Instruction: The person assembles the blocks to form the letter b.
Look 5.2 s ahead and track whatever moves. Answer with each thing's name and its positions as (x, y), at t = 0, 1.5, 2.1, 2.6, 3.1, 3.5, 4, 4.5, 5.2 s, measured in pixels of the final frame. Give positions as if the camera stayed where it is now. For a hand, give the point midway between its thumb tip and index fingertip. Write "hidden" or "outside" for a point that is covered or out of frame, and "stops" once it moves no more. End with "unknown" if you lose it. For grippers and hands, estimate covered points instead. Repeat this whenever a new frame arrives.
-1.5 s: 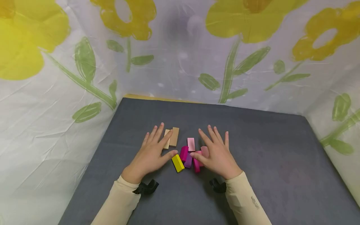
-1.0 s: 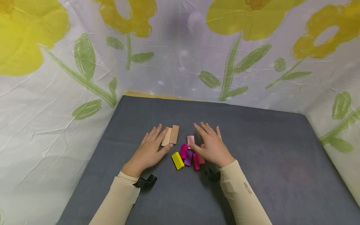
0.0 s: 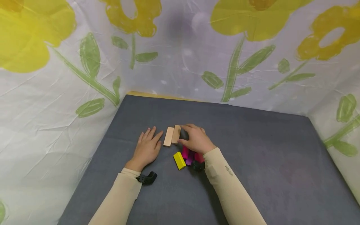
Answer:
pale wooden block: (168, 136) (168, 136) (167, 136) (167, 137) (166, 141) (166, 145) (167, 149) (173, 150) (174, 149)
yellow block: (179, 161) (179, 161) (179, 161) (179, 161) (179, 161) (179, 161) (170, 168) (173, 171) (174, 173)
right hand: (176, 133) (172, 134) (164, 135) (162, 140) (161, 146) (161, 149) (162, 154) (167, 155) (169, 153)

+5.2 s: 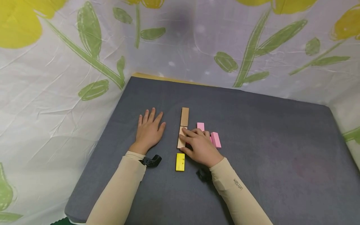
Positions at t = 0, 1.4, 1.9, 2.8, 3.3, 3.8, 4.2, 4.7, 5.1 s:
magenta block: hidden (190, 139) (193, 137) (201, 157) (198, 171) (194, 179) (191, 181) (189, 182) (188, 180)
right hand: (176, 142) (182, 140) (186, 140) (195, 160) (193, 173) (189, 181) (187, 183) (185, 183) (184, 182)

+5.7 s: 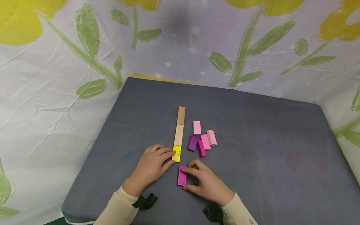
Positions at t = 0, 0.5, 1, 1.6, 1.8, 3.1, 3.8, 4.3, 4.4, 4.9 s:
magenta block: (182, 176) (179, 175) (176, 173) (174, 172) stops
right hand: (179, 179) (175, 178) (172, 177) (170, 175) (170, 174) (170, 174) (171, 173) (170, 171) (171, 169) (185, 153)

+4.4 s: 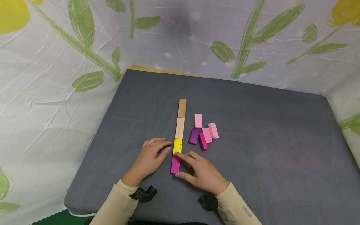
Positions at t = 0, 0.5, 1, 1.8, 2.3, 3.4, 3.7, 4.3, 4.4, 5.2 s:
right hand: (173, 164) (186, 147) (189, 138) (191, 138) (196, 138) (189, 133) (188, 132) (187, 132) (186, 132) (191, 132)

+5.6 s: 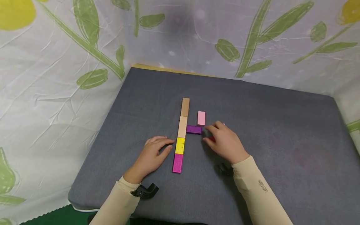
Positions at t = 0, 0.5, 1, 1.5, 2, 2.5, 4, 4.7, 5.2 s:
deep pink block: hidden (213, 141) (214, 142) (211, 141) (211, 140) (209, 137) stops
medium pink block: hidden (216, 131) (216, 131) (216, 131) (216, 131) hidden hidden (220, 132) (228, 138)
right hand: (202, 134) (208, 140) (211, 137) (208, 137) (205, 141) (204, 138) (204, 133) (217, 133) (223, 140)

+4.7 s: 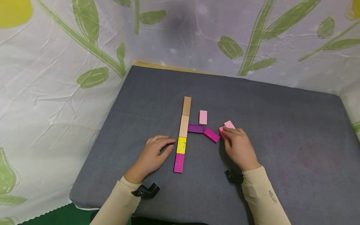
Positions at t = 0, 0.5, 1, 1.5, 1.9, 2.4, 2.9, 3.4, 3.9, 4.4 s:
medium pink block: (223, 131) (230, 138) (229, 144) (224, 148) (222, 149) stops
light pink block: (229, 126) (229, 126) (229, 126) (229, 126) (229, 126) (229, 126) (229, 126) (229, 126) (236, 127) (237, 128)
right hand: (219, 133) (225, 140) (223, 147) (218, 151) (216, 151) (215, 150) (215, 150) (217, 149) (229, 137) (231, 131)

